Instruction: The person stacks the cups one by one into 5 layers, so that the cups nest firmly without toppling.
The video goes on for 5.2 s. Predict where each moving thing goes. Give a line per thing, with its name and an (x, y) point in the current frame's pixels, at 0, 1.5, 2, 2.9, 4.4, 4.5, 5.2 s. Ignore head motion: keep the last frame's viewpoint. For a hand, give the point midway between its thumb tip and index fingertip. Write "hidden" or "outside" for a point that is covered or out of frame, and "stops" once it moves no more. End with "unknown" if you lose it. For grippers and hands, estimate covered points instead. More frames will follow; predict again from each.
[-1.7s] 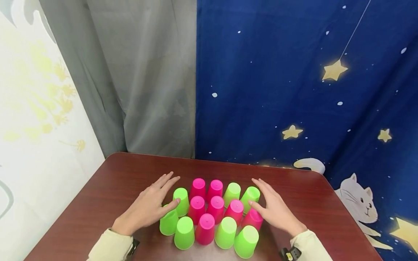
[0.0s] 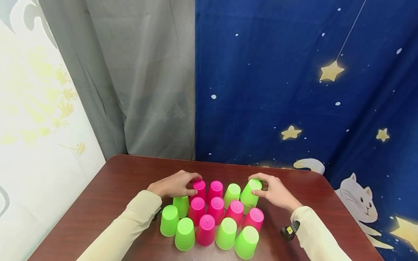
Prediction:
green plastic cup: (251, 193) (232, 168) (222, 168) (217, 167) stops
pink plastic cup: (199, 190) (197, 190) (195, 189) (195, 189) (196, 184) (195, 181) (197, 168)
green plastic cup: (248, 210) (248, 210) (248, 210) (248, 210) (248, 210) (248, 210) (253, 197)
left hand: (195, 188) (192, 188) (190, 187) (189, 188) (190, 180) (190, 176) (191, 165)
right hand: (246, 187) (226, 160) (216, 162) (212, 161) (238, 179) (240, 183) (247, 194)

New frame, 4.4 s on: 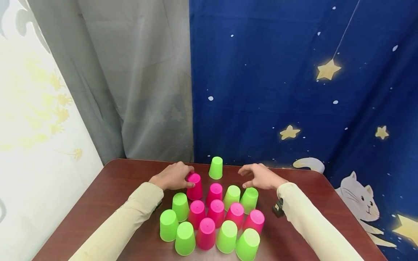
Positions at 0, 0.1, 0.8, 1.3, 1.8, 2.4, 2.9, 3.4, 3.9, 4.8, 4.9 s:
pink plastic cup: (195, 187) (194, 183) (195, 170) (199, 170) stops
green plastic cup: (249, 200) (249, 200) (250, 200) (250, 200) (249, 200) (247, 192) (239, 180) (233, 171) stops
green plastic cup: (180, 206) (180, 206) (180, 206) (180, 206) (180, 206) (180, 206) (180, 206) (181, 205) (181, 205) (181, 198) (180, 196)
left hand: (189, 183) (189, 179) (190, 167) (194, 165) (194, 165) (183, 171) (176, 192) (177, 197) (178, 200) (178, 192) (178, 189)
right hand: (237, 180) (239, 184) (247, 196) (246, 197) (246, 195) (244, 187) (236, 175) (230, 165) stops

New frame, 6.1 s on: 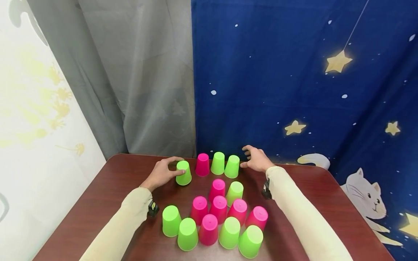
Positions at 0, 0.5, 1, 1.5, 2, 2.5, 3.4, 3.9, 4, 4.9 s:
green plastic cup: (184, 173) (187, 167) (190, 166) stops
pink plastic cup: (257, 217) (257, 217) (257, 217) (258, 218) (259, 216) (258, 206) (250, 175) (249, 170) stops
green plastic cup: (172, 220) (172, 220) (172, 220) (172, 220) (172, 220) (172, 220) (172, 221) (171, 222) (171, 222) (166, 214)
left hand: (181, 166) (183, 160) (183, 159) (181, 157) (173, 162) (167, 197) (168, 217) (168, 217) (168, 217) (162, 208)
right hand: (238, 158) (249, 193) (254, 215) (254, 215) (255, 213) (255, 200) (248, 169) (247, 163) stops

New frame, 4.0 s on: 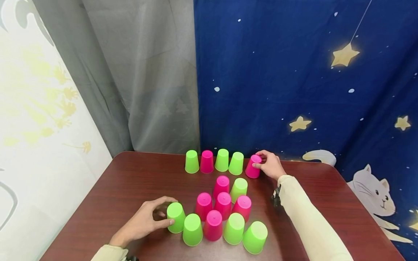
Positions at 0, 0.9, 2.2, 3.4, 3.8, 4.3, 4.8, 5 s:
green plastic cup: (176, 217) (170, 209) (177, 189) (189, 162) (194, 153) (197, 147) stops
left hand: (172, 213) (166, 204) (173, 184) (184, 157) (191, 146) (194, 140) stops
right hand: (251, 160) (250, 160) (255, 193) (250, 233) (253, 235) stops

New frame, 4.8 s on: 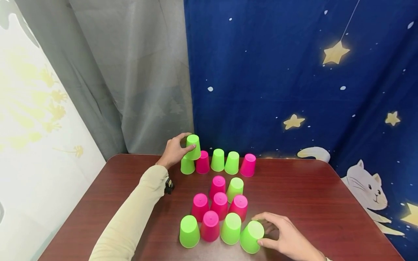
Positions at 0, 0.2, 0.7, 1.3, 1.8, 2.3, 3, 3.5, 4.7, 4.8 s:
green plastic cup: (252, 237) (252, 237) (252, 237) (253, 236) (255, 230) (261, 222) (261, 204) (252, 188) (228, 154) (226, 152)
left hand: (189, 139) (189, 139) (188, 138) (179, 148) (183, 193) (188, 223) stops
right hand: (251, 233) (250, 234) (251, 232) (252, 230) (254, 224) (260, 216) (259, 198) (249, 183) (224, 148) (223, 146)

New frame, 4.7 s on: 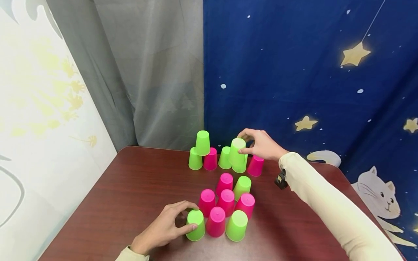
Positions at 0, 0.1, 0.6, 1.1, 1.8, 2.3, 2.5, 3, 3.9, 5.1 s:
green plastic cup: (238, 152) (236, 150) (228, 144) (225, 142) (222, 142) (223, 142) stops
green plastic cup: (195, 225) (195, 225) (195, 225) (195, 225) (195, 225) (195, 225) (195, 225) (195, 225) (190, 217) (232, 150)
left hand: (195, 219) (195, 219) (195, 218) (195, 219) (195, 219) (195, 219) (195, 219) (196, 220) (190, 213) (232, 145)
right hand: (234, 146) (233, 144) (225, 138) (222, 136) (219, 136) (221, 134) (225, 134) (238, 135) (246, 164) (246, 182)

